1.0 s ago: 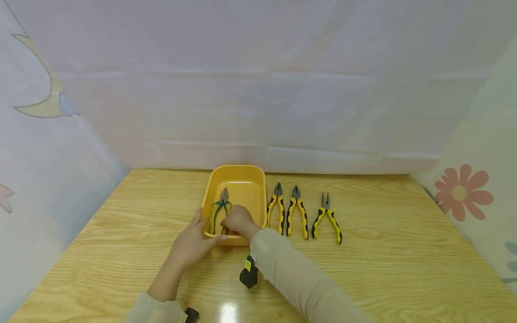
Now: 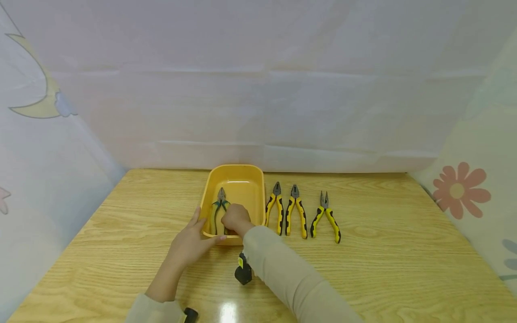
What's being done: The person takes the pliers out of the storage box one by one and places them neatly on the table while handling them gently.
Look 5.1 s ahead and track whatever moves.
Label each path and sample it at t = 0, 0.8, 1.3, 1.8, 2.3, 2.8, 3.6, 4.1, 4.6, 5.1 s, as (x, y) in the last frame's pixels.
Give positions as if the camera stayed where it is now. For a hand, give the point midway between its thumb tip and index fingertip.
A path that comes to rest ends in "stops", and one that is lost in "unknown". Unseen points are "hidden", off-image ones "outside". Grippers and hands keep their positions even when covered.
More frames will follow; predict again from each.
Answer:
green and yellow pliers: (221, 208) (220, 209) (221, 209) (226, 202) (226, 199) (228, 196) (231, 198) (242, 201) (249, 203) (259, 205)
right hand: (232, 223) (233, 220) (232, 218) (235, 212) (235, 209) (238, 205) (244, 209) (253, 211) (264, 213) (272, 216)

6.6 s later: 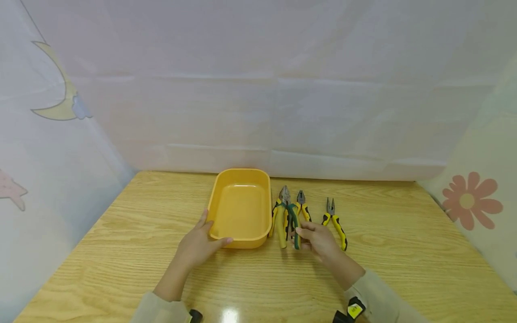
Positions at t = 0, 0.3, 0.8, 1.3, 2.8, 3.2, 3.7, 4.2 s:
green and yellow pliers: (287, 215) (293, 216) (300, 218) (308, 220) (336, 221) (344, 224) (352, 227) (360, 228)
right hand: (301, 227) (307, 229) (314, 231) (324, 232) (351, 235) (358, 236) (366, 240) (374, 240)

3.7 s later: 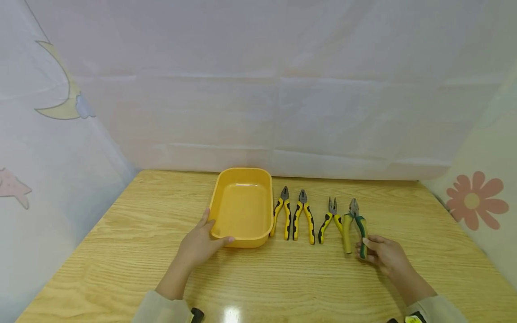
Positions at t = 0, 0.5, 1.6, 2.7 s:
right hand: (368, 240) (377, 240) (378, 238) unknown

